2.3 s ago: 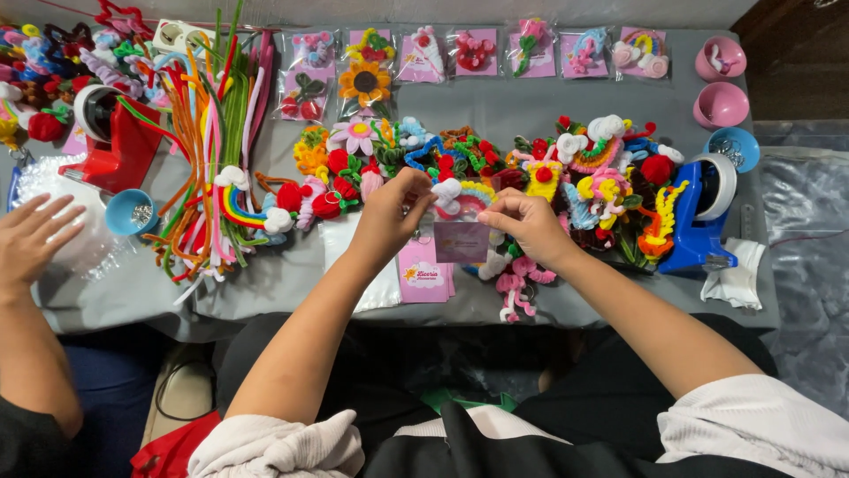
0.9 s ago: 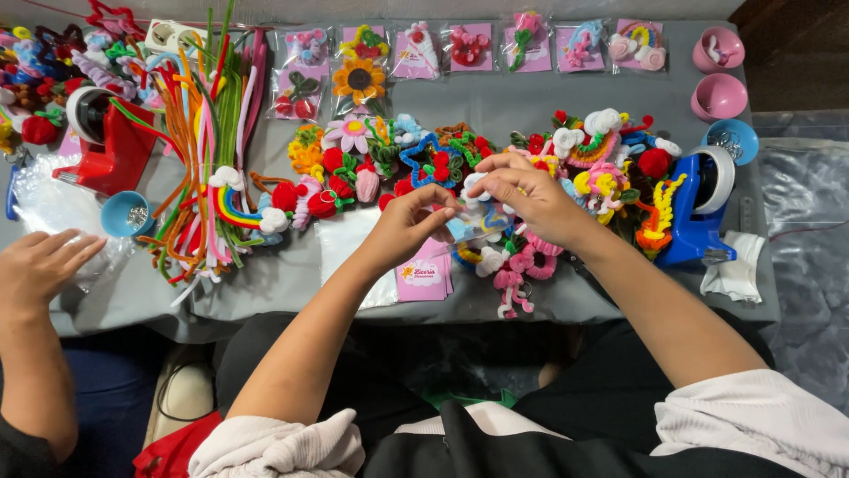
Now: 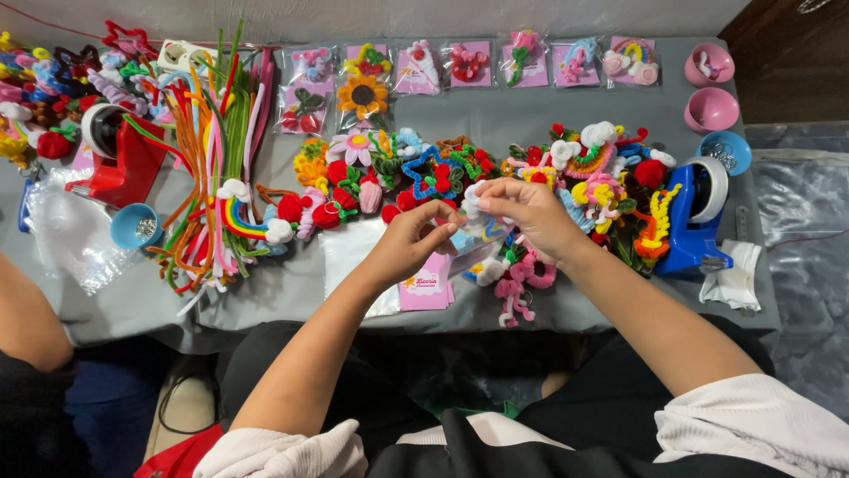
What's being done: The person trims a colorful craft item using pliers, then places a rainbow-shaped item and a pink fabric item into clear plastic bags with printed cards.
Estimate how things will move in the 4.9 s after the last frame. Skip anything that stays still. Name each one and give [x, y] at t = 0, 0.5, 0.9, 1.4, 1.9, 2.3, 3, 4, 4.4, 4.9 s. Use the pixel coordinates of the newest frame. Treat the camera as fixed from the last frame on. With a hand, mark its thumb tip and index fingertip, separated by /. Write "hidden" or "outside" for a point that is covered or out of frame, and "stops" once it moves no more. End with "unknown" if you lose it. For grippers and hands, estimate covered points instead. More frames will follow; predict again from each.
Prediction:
clear plastic bag with pink printed card: [470, 247] [401, 199] [408, 216] [456, 258] [445, 251] [442, 249] [444, 247] [454, 252] [451, 249] [441, 252]
pastel pipe-cleaner rainbow keychain with white clouds: [483, 204] [498, 200] [498, 200] [498, 200] [504, 178] [501, 183] [492, 190] [476, 205] [476, 197] [469, 205]
left hand: [458, 226]/[462, 227] [367, 175]/[371, 177] [374, 179]/[377, 180] [446, 213]/[448, 215] [430, 202]/[430, 206] [433, 206]/[434, 202] [440, 210]/[447, 208] [455, 210]/[462, 211] stops
right hand: [480, 207]/[478, 208] [476, 302]/[481, 305] [470, 326]/[493, 332] [517, 206]/[533, 198] [516, 195]/[524, 190] [519, 181]/[516, 173] [503, 182]/[500, 176] [486, 198]/[489, 182] [491, 193]/[487, 173] [483, 199]/[483, 180]

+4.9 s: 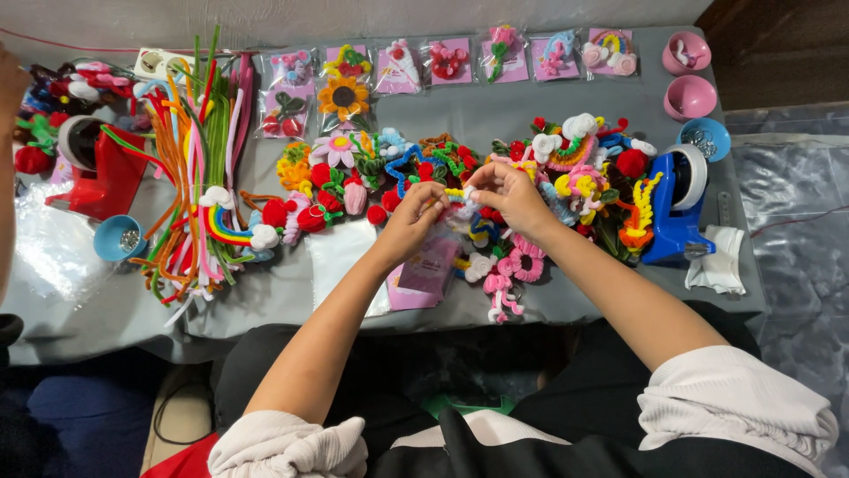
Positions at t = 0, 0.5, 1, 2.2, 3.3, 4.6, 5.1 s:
clear plastic bag with pink printed card: [430, 250] [426, 250] [431, 218] [431, 225] [424, 229] stops
pastel pipe-cleaner rainbow keychain with white clouds: [454, 202] [429, 237] [433, 206] [422, 219] [424, 222] [426, 214] [434, 215]
left hand: [441, 206]/[448, 205] [429, 194]/[437, 196] [412, 201]/[413, 183] [401, 234]/[410, 232] [401, 240]/[413, 230] [395, 237]/[408, 218] [384, 239]/[393, 217]
right hand: [469, 196]/[468, 177] [447, 213]/[445, 213] [464, 195]/[470, 190] [451, 226]/[443, 212] [456, 234]/[441, 224] [458, 221]/[460, 215] [472, 219]/[469, 217]

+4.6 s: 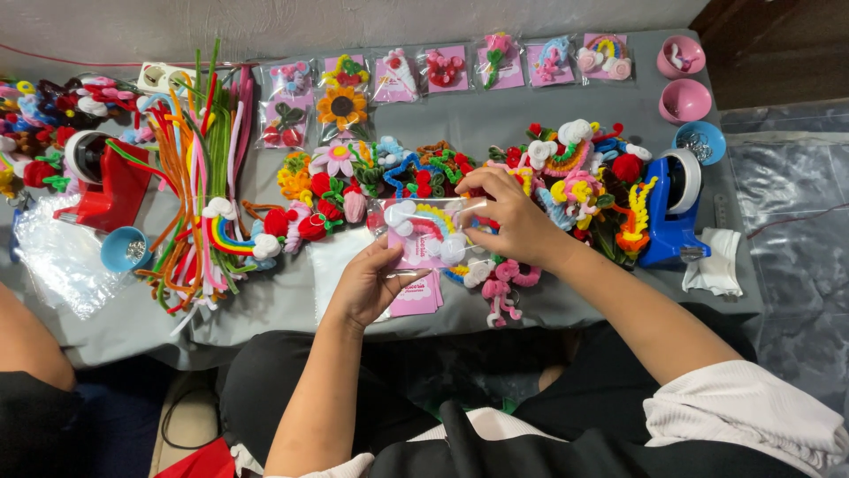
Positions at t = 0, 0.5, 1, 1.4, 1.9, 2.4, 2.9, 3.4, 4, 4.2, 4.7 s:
pastel pipe-cleaner rainbow keychain with white clouds: [428, 224] [436, 225] [435, 225] [429, 221] [426, 216] [428, 211] [426, 222] [431, 221] [447, 223] [442, 229] [433, 236]
left hand: [397, 247]/[410, 228] [386, 249]/[396, 227] [396, 251]/[405, 222] [390, 251]/[395, 221] [390, 242]/[392, 204] [403, 240]/[399, 205] [391, 229]/[402, 211] [401, 229]/[411, 212] [401, 234]/[421, 220] [423, 243]/[436, 235] [409, 234]/[417, 238]
right hand: [461, 230]/[463, 225] [475, 230]/[471, 229] [463, 239]/[458, 240] [465, 233]/[455, 225] [466, 218]/[465, 206] [467, 227]/[467, 214] [469, 234]/[464, 220] [465, 212]/[459, 201] [465, 218]/[464, 219] [459, 224]/[456, 225] [469, 216]/[468, 218]

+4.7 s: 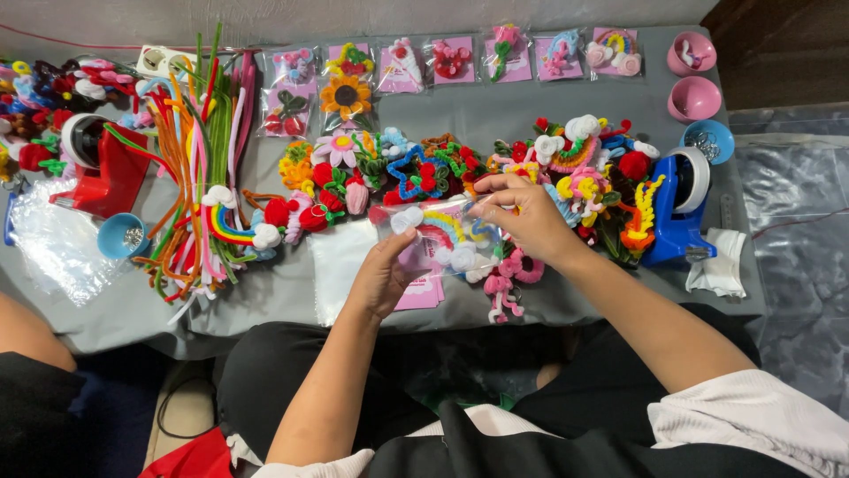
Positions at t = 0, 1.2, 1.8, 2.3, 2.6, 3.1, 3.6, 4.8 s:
right hand: [475, 212]/[473, 213] [473, 232]/[474, 225] [466, 234]/[463, 224] [463, 236]/[464, 229] [463, 243]/[463, 238] [462, 265]/[461, 254] [476, 215]/[471, 207] [466, 227]/[465, 229]

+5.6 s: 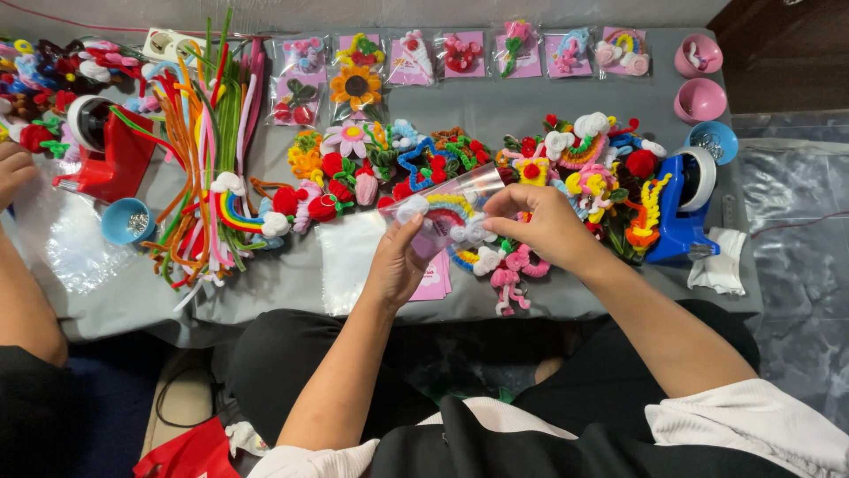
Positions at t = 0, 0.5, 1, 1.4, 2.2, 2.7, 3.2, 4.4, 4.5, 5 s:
clear plastic bag with pink printed card: [443, 215] [446, 223] [448, 238] [467, 228] [460, 217] [466, 211] [471, 220] [476, 198] stops
pastel pipe-cleaner rainbow keychain with white clouds: [444, 215] [444, 223] [455, 228] [467, 220] [460, 217] [464, 217] [469, 219] hidden hidden hidden
left hand: [423, 209]/[428, 203] [408, 204]/[429, 207] [464, 208]/[470, 204] [452, 200]/[459, 206] [432, 186]/[440, 187] [435, 189]/[425, 185] [440, 202]/[442, 189] [457, 219]/[451, 226] [455, 220]/[448, 226] [454, 216]/[449, 219]
right hand: [485, 227]/[483, 210] [489, 223]/[486, 219] [491, 229]/[491, 225] [484, 215]/[483, 186] [493, 190]/[493, 185] [497, 183]/[506, 179] [499, 194]/[494, 181] [510, 217]/[524, 202] [508, 218]/[523, 204] [508, 222]/[519, 206]

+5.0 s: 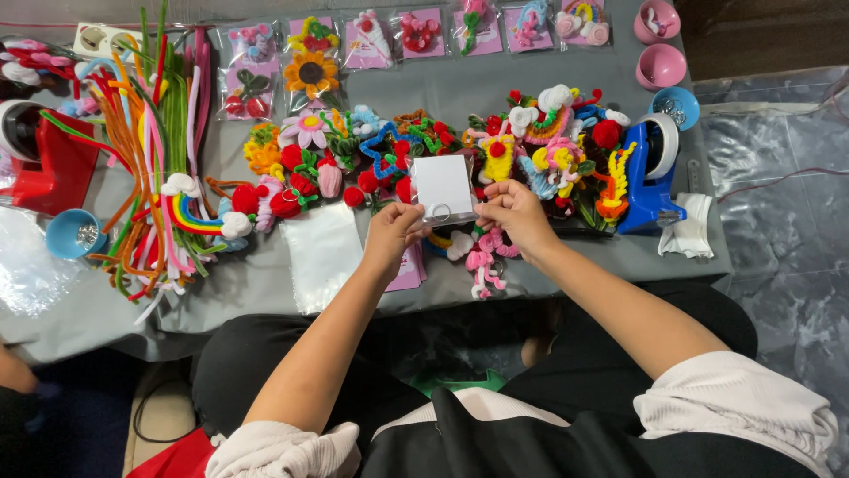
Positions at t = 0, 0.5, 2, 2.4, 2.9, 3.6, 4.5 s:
clear plastic bag with pink printed card: [443, 190] [421, 165] [408, 157] [409, 156] [412, 157] [415, 159] [423, 160]
piece of clear tape: hidden hidden [673, 217] [668, 225] [669, 227] [600, 232] [433, 190]
left hand: [422, 207]/[418, 211] [397, 187]/[393, 192] [383, 180]/[379, 188] [383, 180]/[378, 188] [385, 180]/[381, 189] [389, 179]/[384, 187] [396, 183]/[391, 196]
right hand: [476, 209]/[486, 192] [525, 177]/[532, 163] [680, 215]/[685, 210] [670, 229]/[678, 230] [671, 231]/[678, 230] [605, 235]/[603, 230] [433, 187]/[436, 179]

